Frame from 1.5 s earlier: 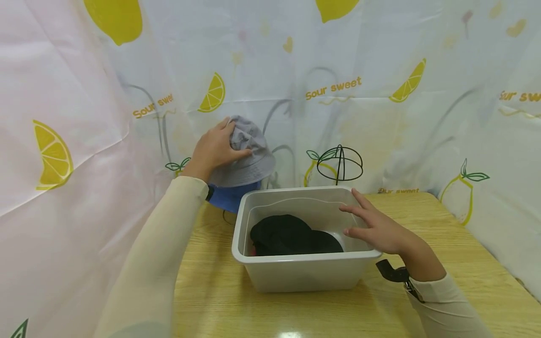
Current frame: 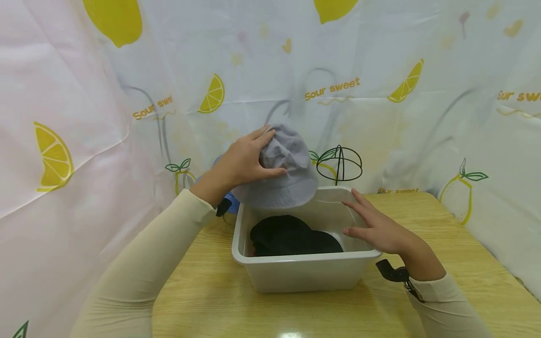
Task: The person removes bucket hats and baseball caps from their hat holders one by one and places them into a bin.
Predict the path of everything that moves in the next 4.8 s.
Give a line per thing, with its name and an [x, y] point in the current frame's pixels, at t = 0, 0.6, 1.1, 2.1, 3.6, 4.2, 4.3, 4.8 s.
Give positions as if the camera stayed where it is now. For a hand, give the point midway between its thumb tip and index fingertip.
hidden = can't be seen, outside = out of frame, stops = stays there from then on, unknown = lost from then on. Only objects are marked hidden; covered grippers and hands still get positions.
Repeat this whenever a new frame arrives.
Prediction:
gray bucket hat: [281, 171] [288, 188] [294, 208] [297, 214] [302, 226] [301, 229] stops
left hand: [276, 151] [286, 167] [294, 186] [299, 196] [311, 223] [308, 219] [303, 219] [302, 228]

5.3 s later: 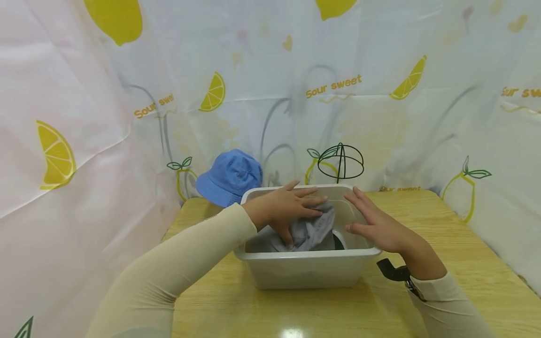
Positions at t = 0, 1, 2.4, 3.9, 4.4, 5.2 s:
left hand: [305, 232] [307, 242] [294, 198] unknown

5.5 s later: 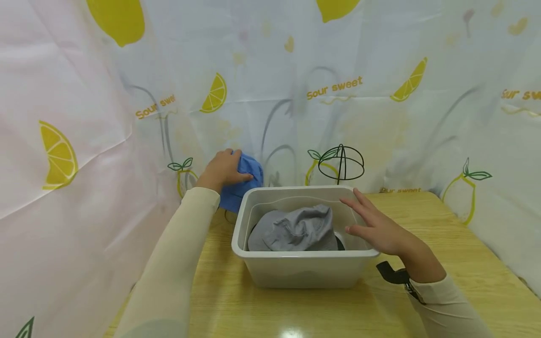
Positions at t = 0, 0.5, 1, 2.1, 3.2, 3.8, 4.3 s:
blue bucket hat: [239, 184] [241, 182] [240, 179] hidden [263, 151] [283, 161] [293, 171]

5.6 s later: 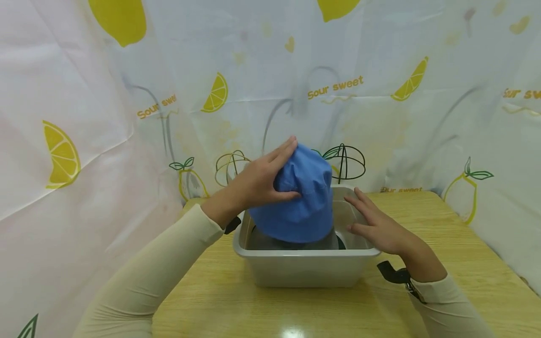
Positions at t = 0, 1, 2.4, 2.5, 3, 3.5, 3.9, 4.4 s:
blue bucket hat: [297, 196] [303, 211] [304, 225] [305, 226] [306, 230] [307, 231] stops
left hand: [295, 169] [302, 189] [305, 215] [306, 219] [308, 225] [308, 230] [308, 233] [308, 237]

